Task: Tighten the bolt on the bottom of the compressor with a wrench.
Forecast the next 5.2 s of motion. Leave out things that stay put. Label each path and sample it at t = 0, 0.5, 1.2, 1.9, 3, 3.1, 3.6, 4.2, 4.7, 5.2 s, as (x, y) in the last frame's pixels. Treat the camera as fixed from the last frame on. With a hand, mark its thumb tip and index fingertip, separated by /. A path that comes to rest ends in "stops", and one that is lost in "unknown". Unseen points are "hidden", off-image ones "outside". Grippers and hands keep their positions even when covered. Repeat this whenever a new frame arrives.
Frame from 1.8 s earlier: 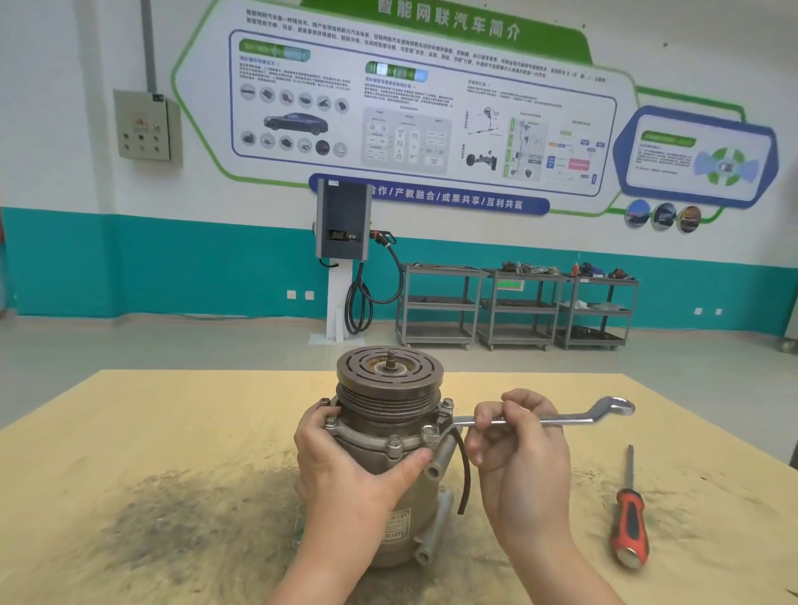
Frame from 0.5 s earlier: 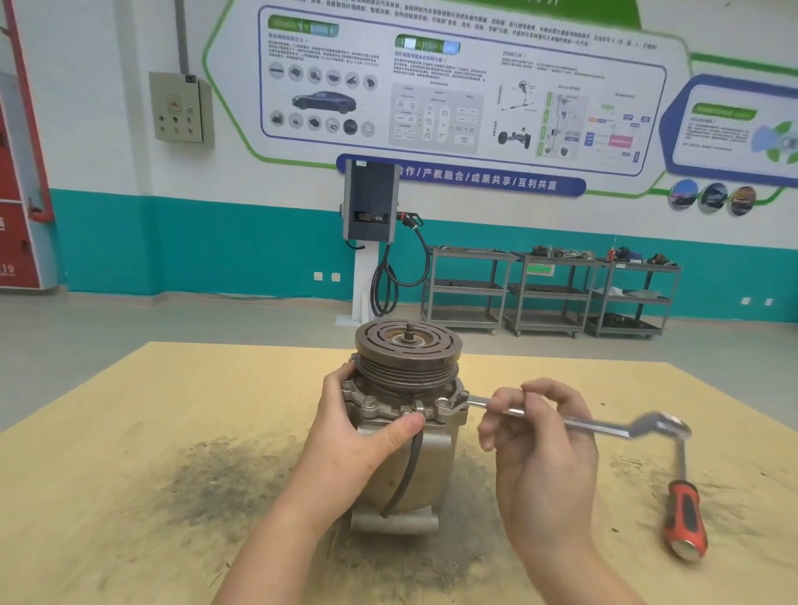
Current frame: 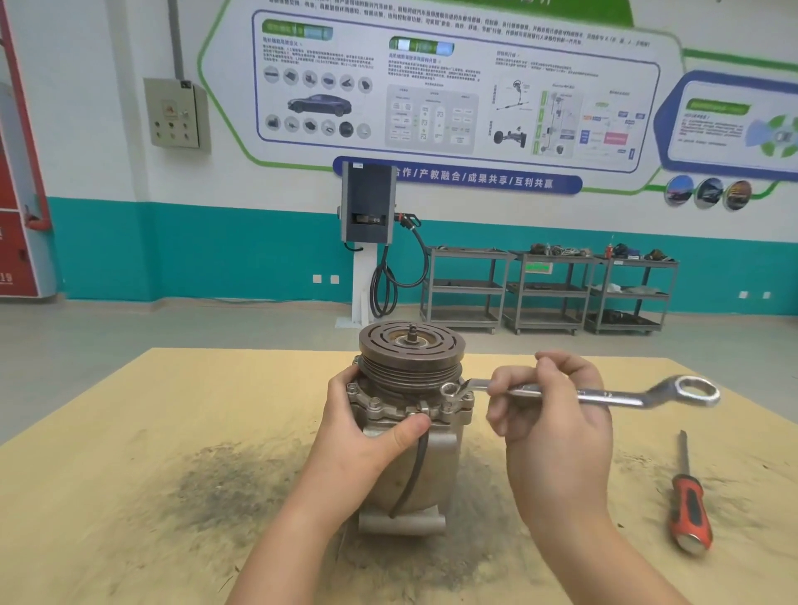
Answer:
silver offset ring wrench: (579, 395) (538, 393) (554, 390) (560, 399) (485, 457) (590, 409) (519, 383) (491, 461) (583, 388) (556, 392)
left hand: (428, 422)/(374, 361) (427, 421)/(373, 360) (420, 420)/(376, 365) (433, 410)/(378, 368) (437, 426)/(355, 350) (431, 422)/(353, 353) (346, 353)/(366, 355) (385, 358)/(401, 369) (384, 372)/(399, 365) (389, 363)/(407, 360)
right hand: (543, 360)/(542, 359) (512, 376)/(515, 367) (528, 366)/(523, 363) (542, 366)/(529, 365) (445, 408)/(441, 406) (529, 357)/(528, 365) (498, 368)/(501, 367) (437, 418)/(426, 403) (570, 371)/(562, 371) (546, 371)/(544, 377)

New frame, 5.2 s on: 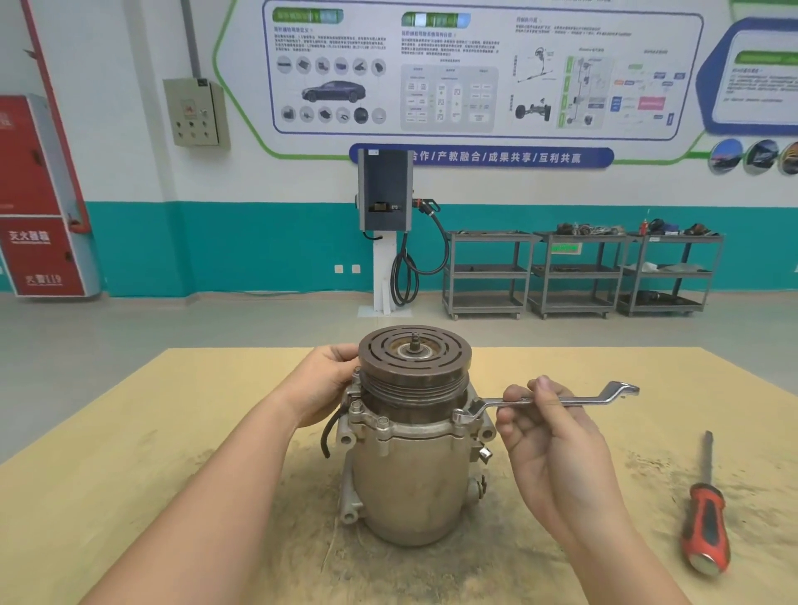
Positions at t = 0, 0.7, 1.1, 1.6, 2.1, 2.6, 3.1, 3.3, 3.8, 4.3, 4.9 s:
metal compressor with pulley: (413, 437) (418, 446) (416, 444) (420, 449) (413, 441) (417, 445) (413, 448) (410, 457) (404, 462) (407, 462) (395, 450)
silver offset ring wrench: (546, 402) (647, 444) (593, 404) (574, 389) (577, 446) (600, 406) (587, 404) (566, 405) (562, 401) (596, 448) (572, 410)
left hand: (379, 368)/(395, 365) (459, 448)/(438, 442) (474, 413)/(467, 421) (454, 409)/(466, 411) (344, 395)/(348, 395) (396, 403)/(361, 379) (431, 441)/(340, 352) (386, 439)/(346, 384) (370, 435)/(363, 435) (433, 491)/(340, 372) (364, 422)/(329, 362)
right hand: (537, 379)/(533, 386) (612, 388)/(611, 390) (580, 377)/(577, 381) (558, 368)/(559, 369) (535, 410)/(516, 404) (587, 376)/(579, 379) (570, 375)/(556, 374) (542, 381)/(539, 381) (539, 383)/(539, 381) (557, 413)/(554, 415) (549, 384)/(546, 385)

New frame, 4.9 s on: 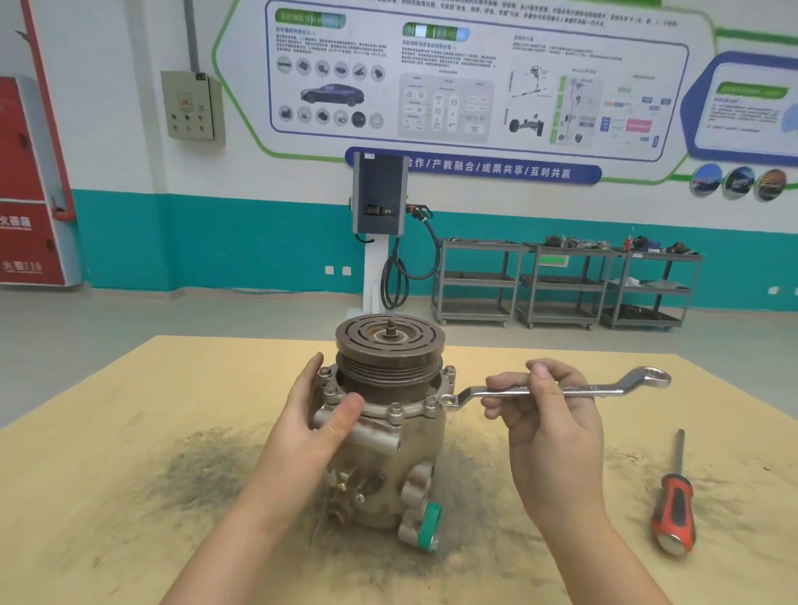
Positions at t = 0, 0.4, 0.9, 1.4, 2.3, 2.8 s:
silver offset ring wrench: (556, 392) (529, 388) (519, 379) (523, 448) (524, 364) (568, 427)
left hand: (361, 394)/(326, 344) (427, 431)/(315, 349) (419, 432)/(342, 369) (420, 428)/(347, 369) (406, 440)/(357, 353) (405, 433)/(360, 358)
right hand: (535, 368)/(533, 368) (508, 369)/(502, 368) (502, 363)/(505, 362) (468, 398)/(459, 395) (509, 354)/(510, 346) (529, 400)/(513, 396)

